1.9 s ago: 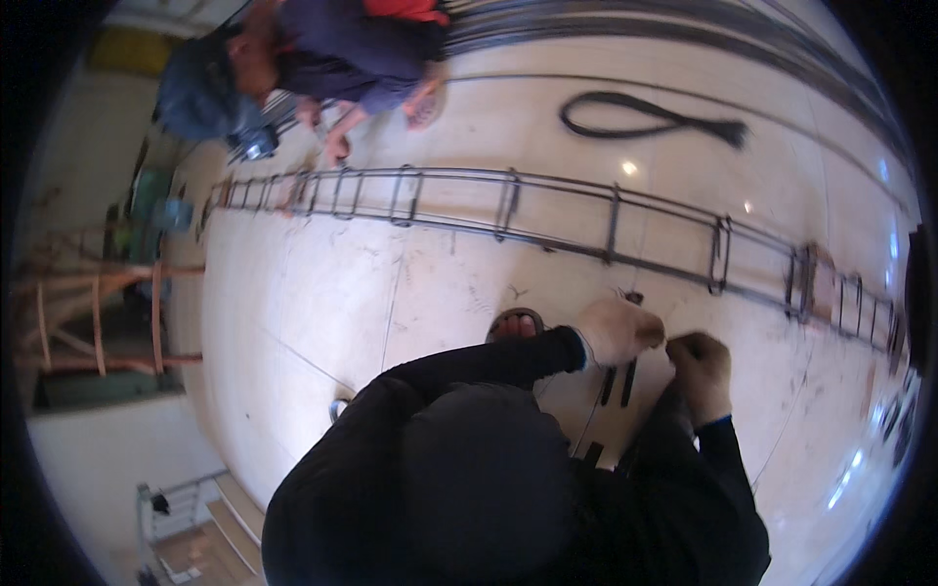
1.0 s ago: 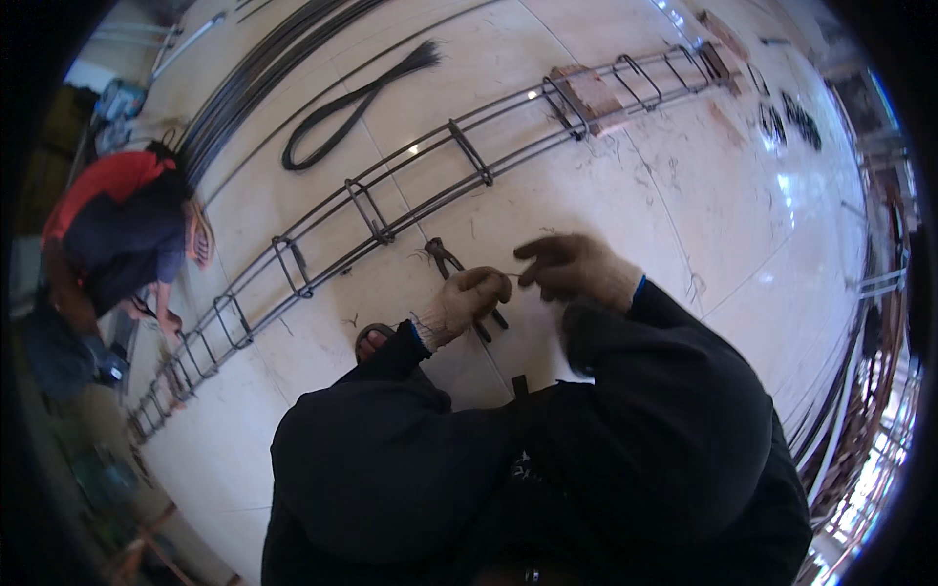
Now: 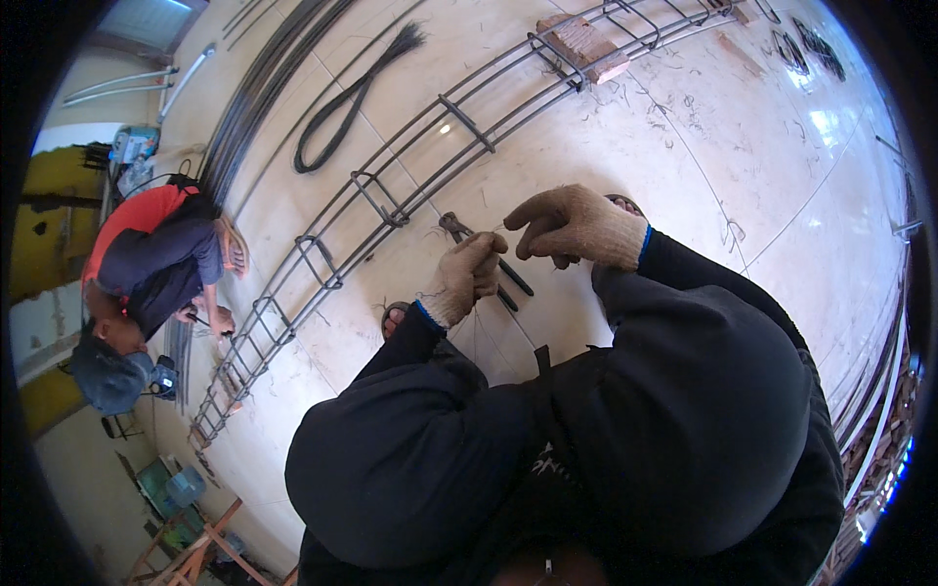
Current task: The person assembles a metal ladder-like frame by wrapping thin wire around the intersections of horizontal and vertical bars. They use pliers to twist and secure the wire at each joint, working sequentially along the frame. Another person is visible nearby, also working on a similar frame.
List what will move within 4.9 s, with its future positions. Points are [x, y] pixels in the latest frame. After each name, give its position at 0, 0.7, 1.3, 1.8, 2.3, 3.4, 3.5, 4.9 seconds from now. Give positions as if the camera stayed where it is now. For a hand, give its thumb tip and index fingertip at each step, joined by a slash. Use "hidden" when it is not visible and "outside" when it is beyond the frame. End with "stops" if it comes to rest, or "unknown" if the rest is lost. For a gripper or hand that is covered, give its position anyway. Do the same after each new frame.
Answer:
short piece of thin tie wire: [494, 234] [504, 227] [506, 186] [516, 223] [509, 212] [534, 183] [530, 171] [561, 78]
left hand: [483, 232]/[494, 252] [495, 220]/[488, 247] [497, 192]/[507, 214] [510, 230]/[508, 233] [499, 214]/[508, 237] [536, 163]/[546, 188] [530, 152]/[540, 178] [552, 66]/[539, 51]
right hand: [532, 246]/[519, 227] [517, 222]/[510, 214] [542, 187]/[541, 173] [545, 225]/[537, 226] [546, 214]/[537, 183] [551, 161]/[544, 163] [550, 152]/[545, 157] [582, 102]/[579, 101]

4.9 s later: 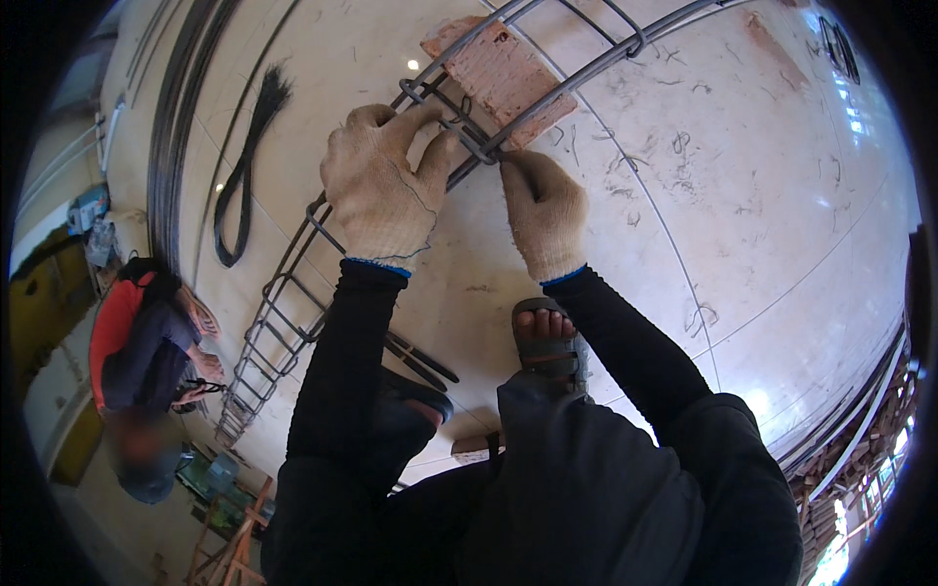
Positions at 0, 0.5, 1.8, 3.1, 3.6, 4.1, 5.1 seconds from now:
short piece of thin tie wire: [469, 141] [484, 155] hidden [469, 152] [476, 161] [481, 161] [490, 158]
left hand: [447, 136]/[425, 111] [470, 138]/[463, 125] [479, 137]/[464, 131] [465, 135]/[460, 130] [468, 137]/[464, 135] [466, 152]/[470, 148] [503, 139]/[456, 146]
right hand: [508, 167]/[506, 158] [507, 171]/[506, 160] [364, 232]/[361, 201] [460, 161]/[445, 172] [497, 174]/[477, 182] [494, 179]/[483, 182] [508, 162]/[496, 188]

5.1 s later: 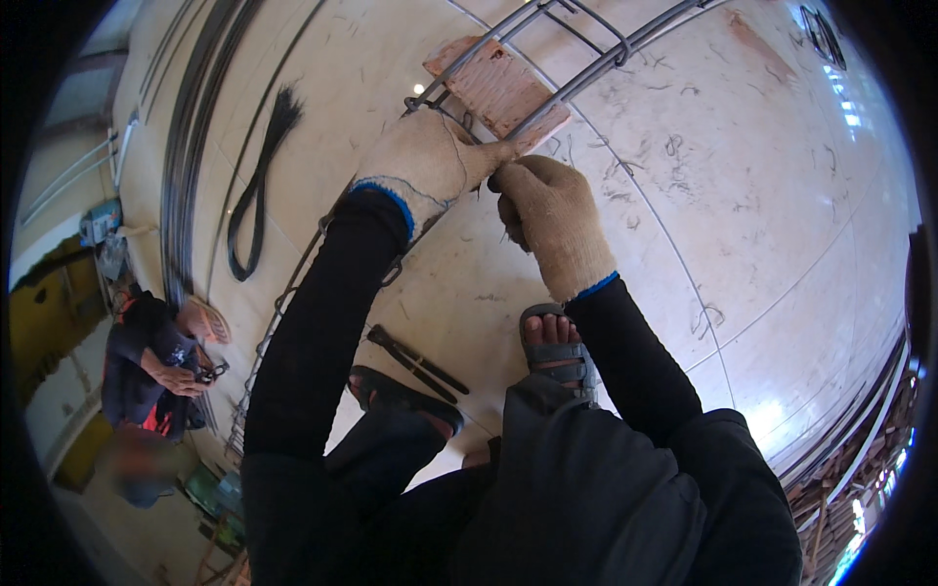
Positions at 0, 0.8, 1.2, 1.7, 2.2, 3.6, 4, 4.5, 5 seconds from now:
black-handled steel pincers: [413, 360] [413, 360] [413, 360] [413, 360] [413, 360] [404, 358] [433, 356] [510, 291] [497, 260]
short piece of thin tie wire: [492, 171] [491, 193] [483, 189] [491, 178] hidden [506, 193] stops
left hand: [503, 149]/[459, 158] [488, 175]/[478, 173] [485, 169]/[483, 163] [482, 176]/[473, 161] [489, 199]/[478, 188] [410, 345]/[387, 356] [439, 336]/[435, 337] [498, 289]/[506, 288] [469, 219]/[486, 227]
right hand: [507, 170]/[498, 196] [508, 203]/[498, 197] [495, 189]/[483, 206] [501, 188]/[515, 187] [481, 188]/[497, 178] [446, 357]/[446, 342] [443, 380]/[451, 353] [546, 355]/[508, 315] [546, 272]/[495, 248]

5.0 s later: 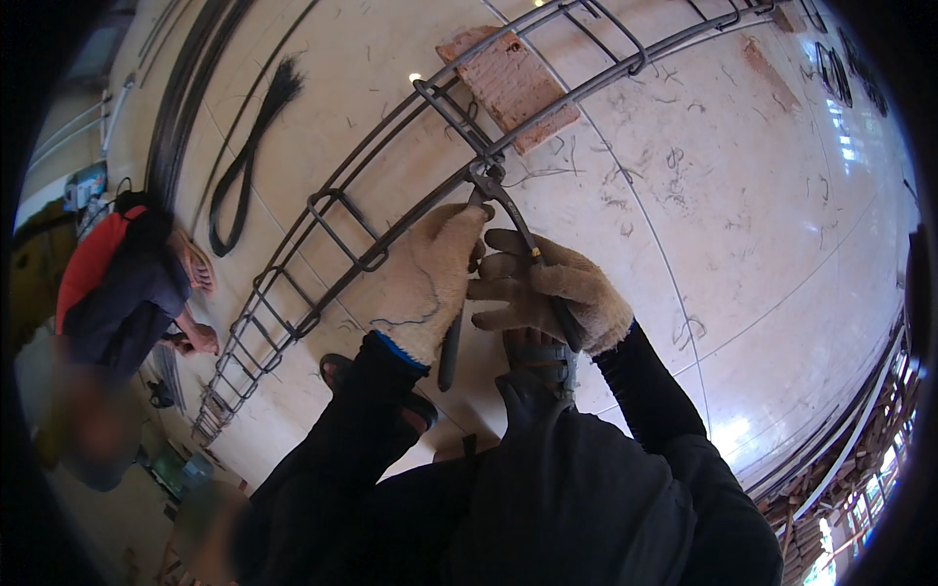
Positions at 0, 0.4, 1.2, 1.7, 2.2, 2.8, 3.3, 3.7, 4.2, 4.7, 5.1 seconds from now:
black-handled steel pincers: [501, 252] [503, 250] [512, 243] [512, 254] [519, 252] [511, 252] [511, 256] [512, 254] [515, 255] [546, 278] [593, 288]
short piece of thin tie wire: [513, 182] [516, 181] [526, 186] hidden hidden hidden hidden hidden hidden [497, 246] [559, 229]
left hand: [469, 209]/[482, 219] [491, 223]/[487, 227] [525, 231]/[508, 246] [528, 217]/[548, 238] [535, 219]/[530, 241] [517, 207]/[547, 235] [526, 223]/[550, 258] [535, 230]/[533, 249] [513, 220]/[543, 224] [565, 263]/[573, 270] [519, 207]/[527, 194]
right hand: [542, 269]/[489, 242] [544, 259]/[470, 244] [527, 243]/[511, 266] [524, 292]/[494, 302] [494, 290]/[495, 311] [526, 247]/[510, 283] [525, 282]/[491, 292] [477, 306]/[491, 323] [498, 292]/[487, 286] [534, 322]/[546, 305] [569, 308]/[580, 311]

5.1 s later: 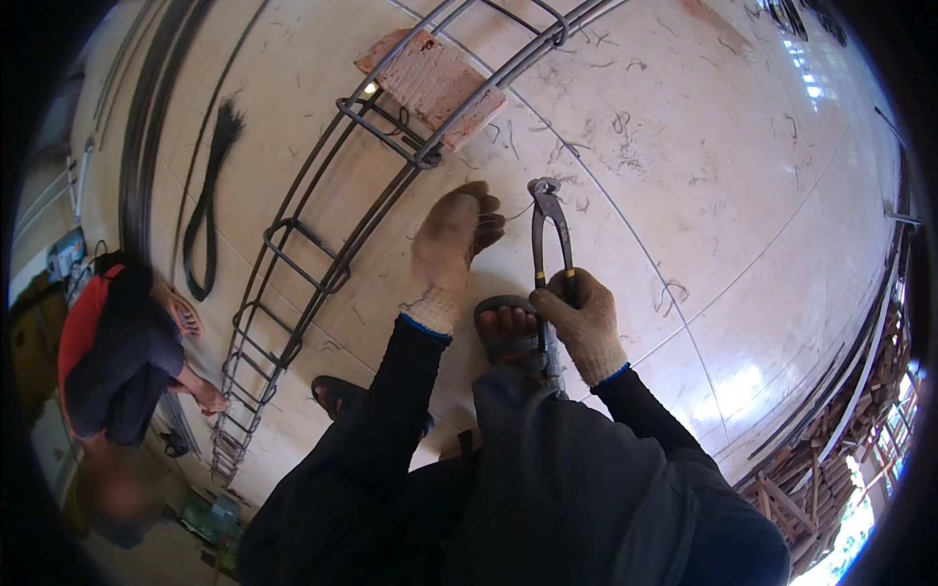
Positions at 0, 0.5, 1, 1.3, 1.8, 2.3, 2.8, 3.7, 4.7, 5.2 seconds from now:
black-handled steel pincers: [554, 271] [559, 254] [569, 229] [598, 242] [627, 271] [709, 275] [710, 231] [666, 102] stops
short piece of thin tie wire: [513, 217] [515, 196] hidden hidden hidden hidden hidden hidden hidden hidden
looped bundle of dark tie wire: [207, 199] [207, 199] [207, 199] [207, 199] [207, 199] [207, 199] [207, 199] [207, 199] [207, 199] [226, 204]
left hand: [466, 204]/[474, 189] [544, 198]/[540, 198] [557, 207]/[560, 212] [578, 229]/[582, 231] [623, 248]/[629, 251] [671, 231]/[686, 243] [643, 194]/[638, 202] [593, 167]/[549, 140] [278, 314]/[253, 309] [236, 249]/[228, 248]
right hand: [536, 295]/[550, 296] [550, 277]/[565, 266] [562, 250]/[567, 243] [554, 286]/[566, 269] [600, 285]/[635, 249] [703, 304]/[705, 254] [688, 230]/[708, 228] [592, 110]/[585, 89] [595, 156]/[585, 153] [669, 219]/[658, 211]

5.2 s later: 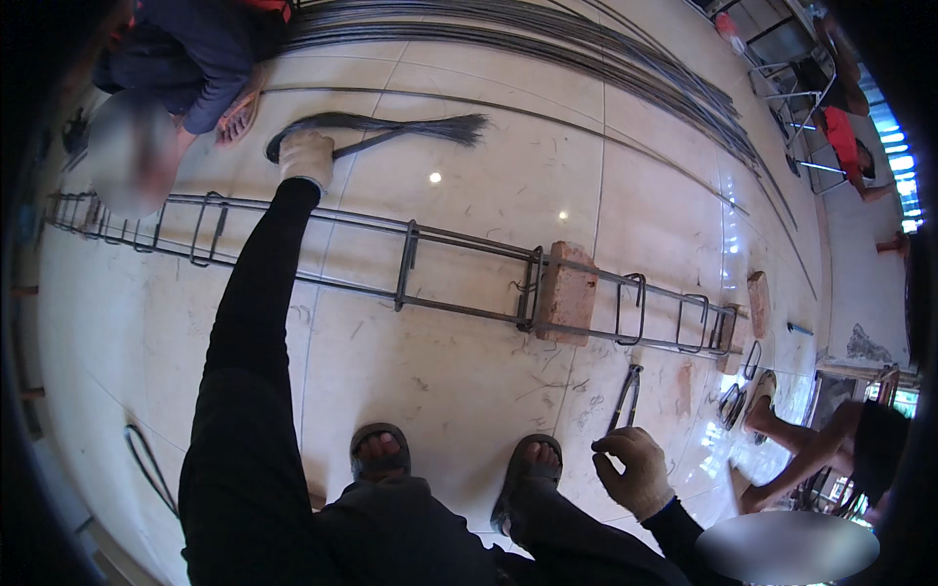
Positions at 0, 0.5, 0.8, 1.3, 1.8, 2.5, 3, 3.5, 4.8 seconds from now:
looped bundle of dark tie wire: [374, 133] [519, 148] [598, 236] [595, 249] [604, 254] [569, 262] [561, 245] [581, 226] [534, 132]
long thin strand of tie wire: hidden hidden hidden [651, 333] [674, 328] [684, 316] [649, 287] hidden hidden
left hand: [331, 158]/[327, 146] [503, 119]/[489, 155] [667, 237]/[634, 237] [676, 291]/[648, 264] [674, 314]/[652, 272] [635, 267]/[617, 252] [599, 201]/[602, 223] [615, 184]/[610, 195] [502, 98]/[495, 115]
right hand: [600, 456]/[599, 449] [584, 331]/[585, 314] [607, 394]/[618, 361] [634, 400]/[624, 379] [652, 388]/[633, 365] [681, 384]/[639, 371] [652, 369]/[624, 346] [660, 378]/[637, 359] [530, 428]/[527, 419]

